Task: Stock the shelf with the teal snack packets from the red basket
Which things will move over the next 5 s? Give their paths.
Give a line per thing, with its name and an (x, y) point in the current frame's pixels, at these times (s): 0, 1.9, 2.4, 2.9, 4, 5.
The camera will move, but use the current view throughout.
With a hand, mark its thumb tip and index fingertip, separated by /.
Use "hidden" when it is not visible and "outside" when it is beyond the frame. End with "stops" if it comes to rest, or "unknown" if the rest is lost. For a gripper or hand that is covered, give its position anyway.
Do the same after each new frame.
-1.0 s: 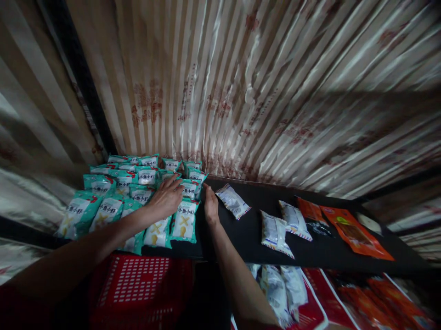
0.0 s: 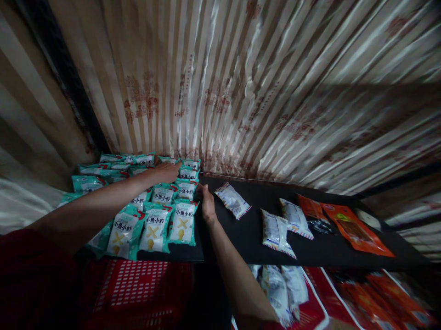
right hand: (207, 186)/(195, 185) (204, 171)/(191, 172) stops

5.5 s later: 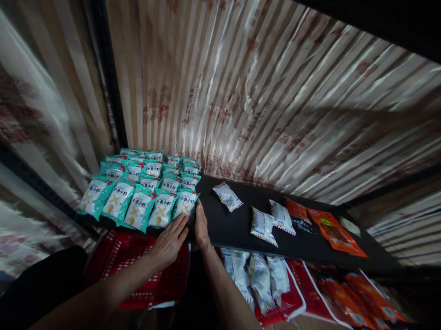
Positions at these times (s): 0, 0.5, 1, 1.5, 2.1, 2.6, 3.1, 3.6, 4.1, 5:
left hand: (178, 240)/(189, 230) (150, 241)/(151, 221) (132, 251)/(134, 228) (114, 257)/(120, 234) (108, 242)/(120, 225) (111, 240)/(124, 226) (107, 239)/(121, 224) (110, 240)/(126, 231) (114, 240)/(130, 229) (145, 233)/(153, 217)
right hand: (199, 206)/(197, 198) (201, 216)/(201, 206) (184, 228)/(184, 212) (125, 241)/(120, 227) (128, 231)/(128, 218) (129, 222)/(130, 208) (128, 218)/(129, 205) (128, 223)/(129, 207) (155, 225)/(159, 211) (176, 217)/(190, 205)

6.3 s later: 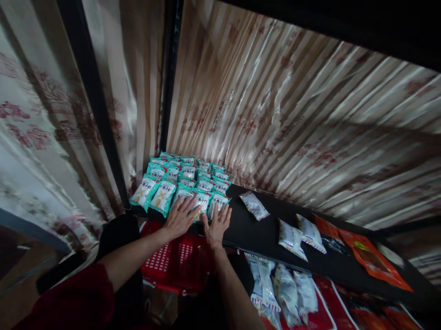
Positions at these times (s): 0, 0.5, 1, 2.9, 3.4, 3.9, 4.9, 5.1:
left hand: (194, 219)/(201, 207) (167, 211)/(171, 197) (162, 208)/(164, 195) unknown
right hand: (204, 215)/(215, 204) (180, 216)/(180, 203) (175, 210)/(176, 197) (184, 212)/(184, 198) (182, 212)/(186, 198) (182, 215)/(186, 201) unknown

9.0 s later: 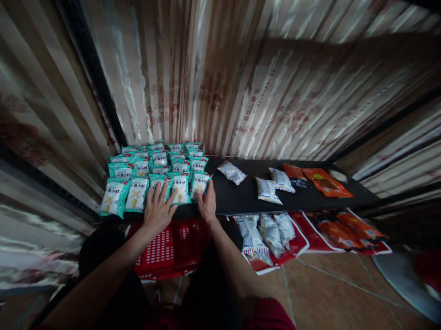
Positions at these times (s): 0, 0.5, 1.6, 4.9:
left hand: (175, 206)/(177, 191) (179, 204)/(181, 189) (199, 196)/(199, 183) (200, 194)/(201, 181)
right hand: (199, 191)/(211, 180) (196, 189)/(205, 175) (205, 169)/(203, 163) unknown

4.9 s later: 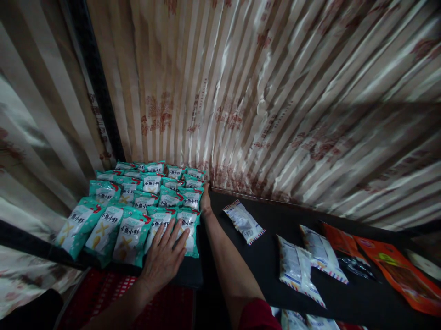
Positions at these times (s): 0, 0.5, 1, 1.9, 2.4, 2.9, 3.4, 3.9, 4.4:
white snack packet with striped edges: (297, 269) (297, 269) (297, 269) (297, 269) (300, 268) outside outside outside outside
left hand: (186, 248)/(191, 230) (186, 249)/(190, 231) (185, 250)/(191, 232) (211, 303)/(222, 285) outside outside unknown

